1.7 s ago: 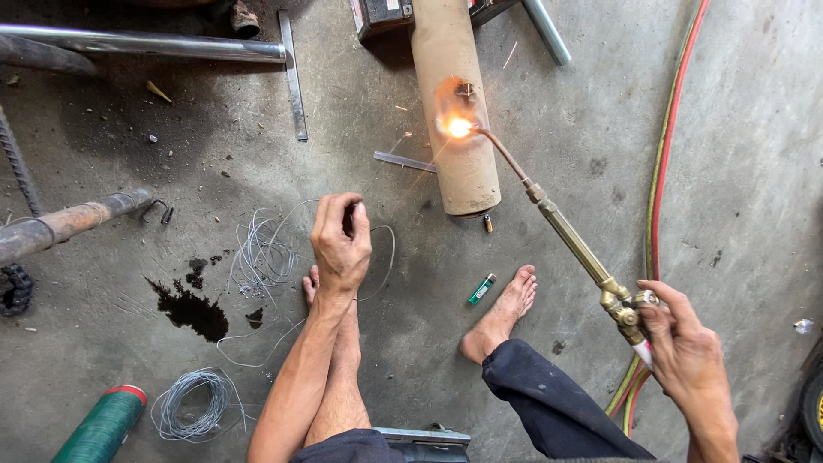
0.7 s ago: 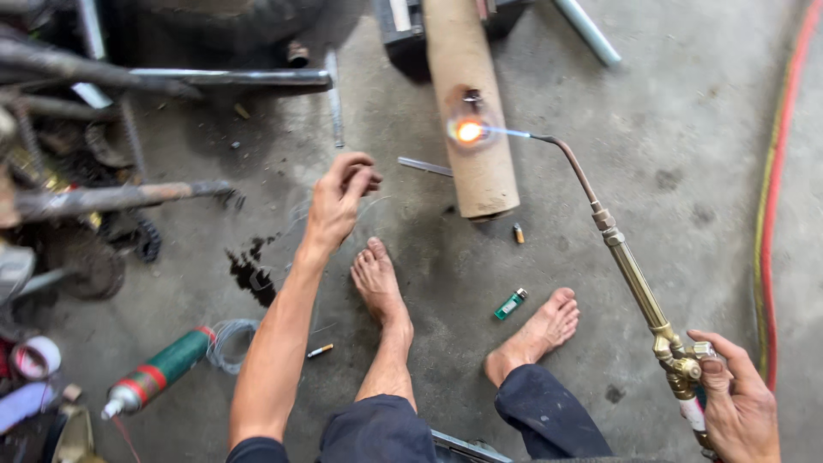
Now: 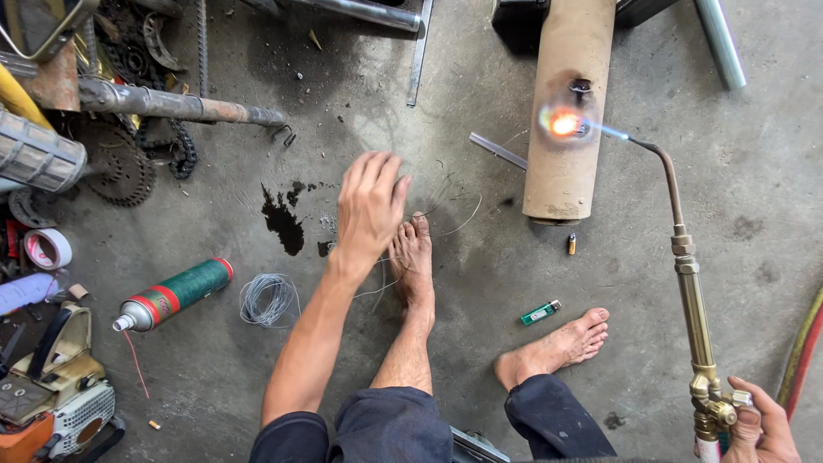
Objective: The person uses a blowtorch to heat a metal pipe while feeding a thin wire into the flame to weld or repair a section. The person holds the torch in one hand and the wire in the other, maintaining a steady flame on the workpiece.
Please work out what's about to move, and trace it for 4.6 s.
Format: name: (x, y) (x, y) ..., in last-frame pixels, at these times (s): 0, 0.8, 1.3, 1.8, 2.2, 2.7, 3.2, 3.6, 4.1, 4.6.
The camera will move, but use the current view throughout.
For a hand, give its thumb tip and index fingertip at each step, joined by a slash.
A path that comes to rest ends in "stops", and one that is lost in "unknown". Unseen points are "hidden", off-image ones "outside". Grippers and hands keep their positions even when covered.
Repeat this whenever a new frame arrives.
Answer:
brass gas welding torch: (696, 319) (699, 321) (699, 324) (687, 326) (681, 315) (667, 304) (663, 310) (665, 312) (666, 311) (673, 314)
loose tangled thin wire: (386, 264) (384, 205) (378, 207) (283, 194) (300, 159) (204, 72) (331, 26) (628, 1) stops
round coil of wire: (267, 300) (267, 300) (267, 300) (267, 300) (275, 265) (346, 94) (354, 88) (378, 56) stops
left hand: (407, 179)/(399, 158) (434, 198)/(431, 192) (407, 201)/(412, 207) (208, 116)/(213, 129) (131, 84)/(163, 122) (433, 245)/(444, 222) outside (327, 182)/(310, 159) (455, 209)/(450, 206) (475, 227)/(470, 223)
right hand: (747, 402)/(735, 381) (749, 404)/(733, 384) (747, 403)/(732, 384) (740, 415)/(732, 393) (729, 405)/(726, 380) (714, 391)/(716, 369) (716, 391)/(709, 373) (718, 395)/(716, 378) stops

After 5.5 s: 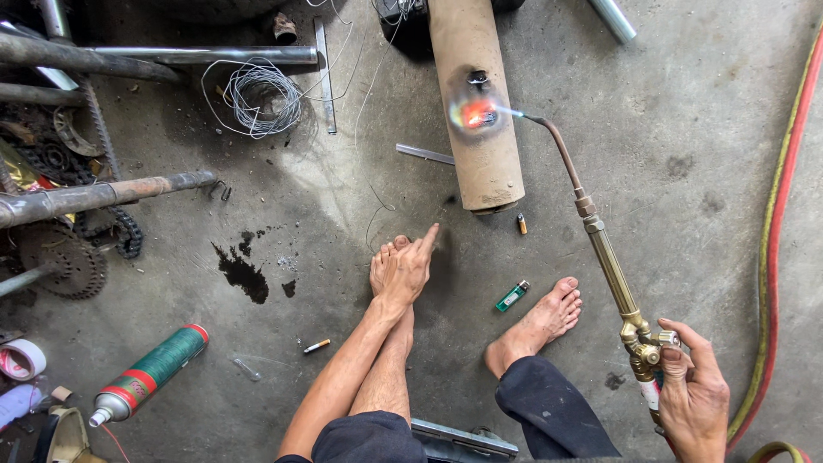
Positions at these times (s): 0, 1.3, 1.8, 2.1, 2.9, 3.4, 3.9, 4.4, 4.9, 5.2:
brass gas welding torch: (613, 273) (624, 272) (618, 274) (627, 277) (625, 279) (635, 277) (642, 282) (616, 276) (602, 247) (590, 242)
loose tangled thin wire: (392, 23) (392, 23) (385, 39) (361, 63) (308, 157) (313, 192) (317, 221) (309, 215) (288, 238) (276, 206)
round coil of wire: (261, 98) (261, 98) (261, 98) (264, 111) (168, 122) stops
left hand: (421, 249)/(433, 224) (396, 244)/(421, 225) (394, 223)/(381, 226) (341, 231)/(335, 248) (322, 280)/(326, 279) (302, 295)/(307, 290) (293, 302)/(301, 298) (335, 279)/(339, 275) (335, 289)/(342, 291) (321, 261)/(327, 247)
right hand: (667, 346)/(665, 326) (677, 345)/(673, 328) (671, 345)/(668, 327) (681, 350)/(678, 332) (676, 353)/(671, 332) (687, 353)/(680, 334) (695, 357)/(685, 337) (670, 349)/(662, 330) (654, 313)/(651, 295) (643, 309)/(643, 290)

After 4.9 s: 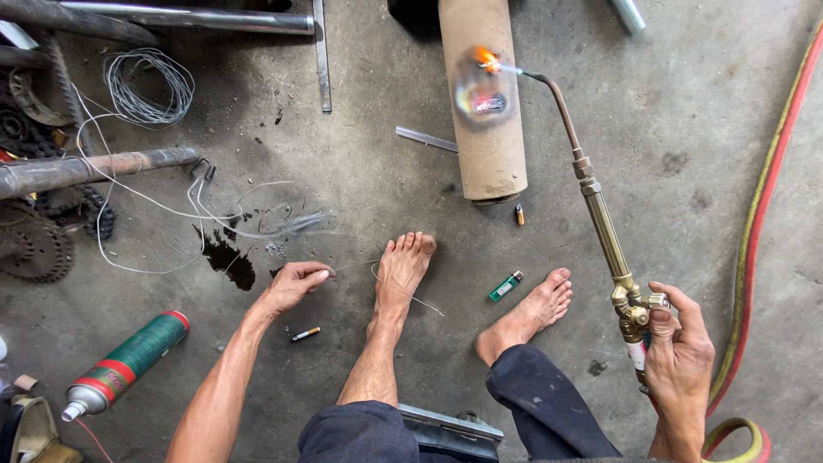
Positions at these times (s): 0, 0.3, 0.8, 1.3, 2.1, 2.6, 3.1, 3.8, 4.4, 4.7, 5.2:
brass gas welding torch: (608, 239) (596, 234) (600, 223) (600, 221) (593, 227) (594, 232) (600, 231) (590, 229) stops
loose tangled thin wire: (296, 224) (303, 196) (325, 102) (326, 162) (335, 182) (328, 184) (337, 161) stops
left hand: (327, 274)/(334, 277) (317, 246)/(323, 231) (366, 201)/(368, 179) (386, 206)/(394, 194) (370, 179)/(375, 160) (357, 170)/(361, 150) (378, 161)/(386, 155) (385, 163)/(389, 151) stops
right hand: (658, 306)/(653, 288) (647, 302)/(645, 283) (651, 291)/(652, 274) (651, 288)/(650, 271) (643, 294)/(642, 276) (643, 303)/(646, 284) (651, 302)/(651, 285) (640, 297)/(644, 280) (637, 295)/(640, 277) stops

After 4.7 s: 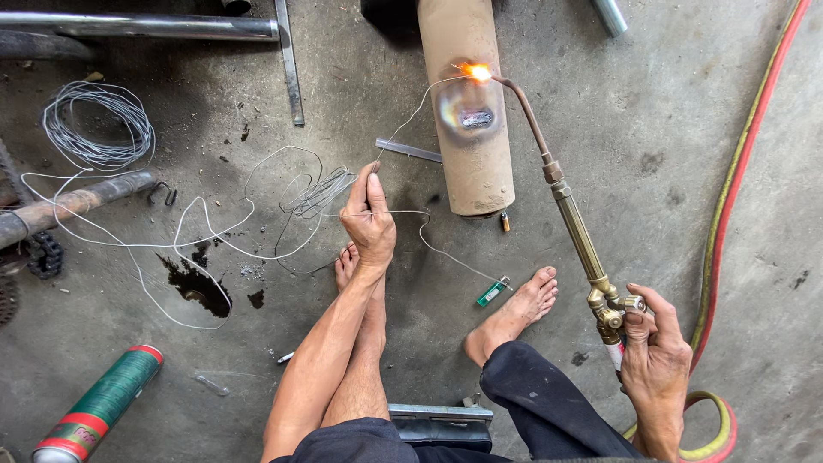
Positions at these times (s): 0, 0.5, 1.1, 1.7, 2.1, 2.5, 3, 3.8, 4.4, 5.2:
brass gas welding torch: (580, 240) (577, 240) (571, 239) (566, 235) (565, 234) (565, 235) (564, 234) (564, 235) (563, 234) (577, 238)
loose tangled thin wire: (321, 193) (324, 190) (322, 189) (321, 187) (319, 185) (319, 182) (318, 182) (321, 183) (320, 183) (324, 174)
left hand: (371, 180)/(377, 166) (374, 179)/(379, 167) (376, 178)/(380, 166) (373, 174)/(379, 162) (373, 173)/(379, 160) (373, 173)/(379, 160) (373, 174)/(378, 159) (372, 172)/(377, 160) (370, 171)/(375, 158) (387, 167)/(393, 154)
right hand: (633, 311)/(633, 289) (629, 308)/(632, 287) (625, 307)/(627, 285) (619, 304)/(621, 282) (618, 303)/(621, 282) (617, 303)/(621, 282) (619, 302)/(621, 281) (617, 304)/(619, 283) (616, 304)/(618, 282) (629, 312)/(632, 289)

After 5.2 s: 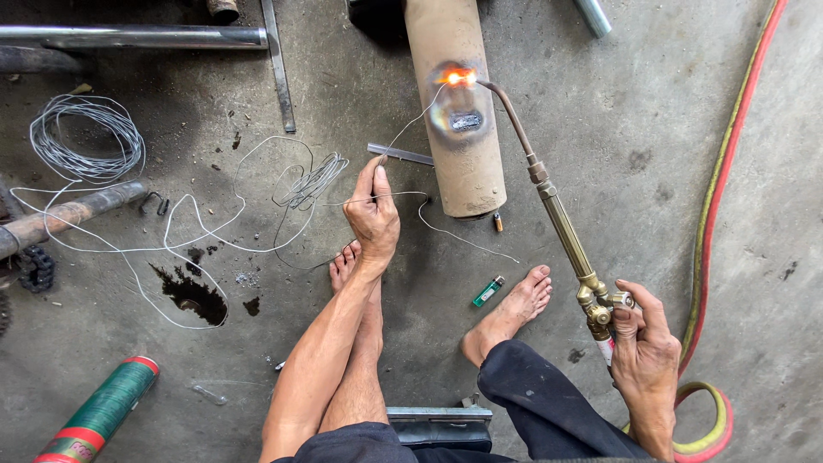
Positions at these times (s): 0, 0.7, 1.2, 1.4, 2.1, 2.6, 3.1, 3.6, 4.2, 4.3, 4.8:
left hand: (378, 173)/(383, 160) (378, 172)/(384, 159) (382, 169)/(387, 155) (383, 170)/(388, 156) (384, 167)/(390, 157) (381, 166)/(389, 156) (381, 165)/(389, 156) (379, 165)/(388, 155) (392, 156)/(400, 147) stops

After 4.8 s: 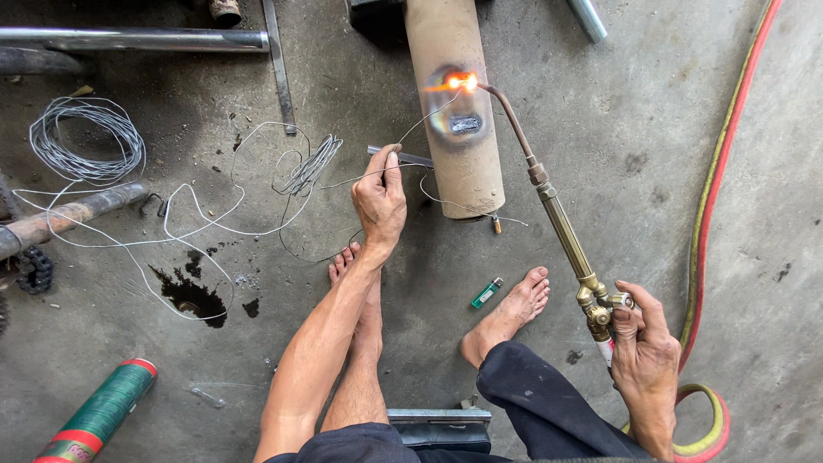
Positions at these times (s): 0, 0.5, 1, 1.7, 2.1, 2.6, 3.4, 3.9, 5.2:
brass gas welding torch: (567, 239) (566, 239) (561, 238) (557, 238) (555, 237) (556, 238) (610, 257) (621, 281) (567, 241)
loose tangled thin wire: (312, 167) (312, 166) (311, 164) (300, 149) (298, 146) (298, 147) (312, 197) (312, 197) (277, 119)
left hand: (391, 157)/(400, 149) (392, 155)/(400, 147) (389, 152)/(399, 146) (379, 133)/(389, 130) (379, 130)/(388, 130) (379, 131)/(388, 131) (364, 206)/(363, 184) (338, 276)/(353, 246) (352, 205)/(355, 188)
right hand: (621, 308)/(622, 286) (620, 307)/(621, 287) (616, 307)/(617, 285) (614, 305)/(615, 284) (612, 304)/(612, 284) (611, 304)/(612, 284) (673, 334)/(648, 308) (684, 369)/(668, 334) (619, 308)/(619, 287)

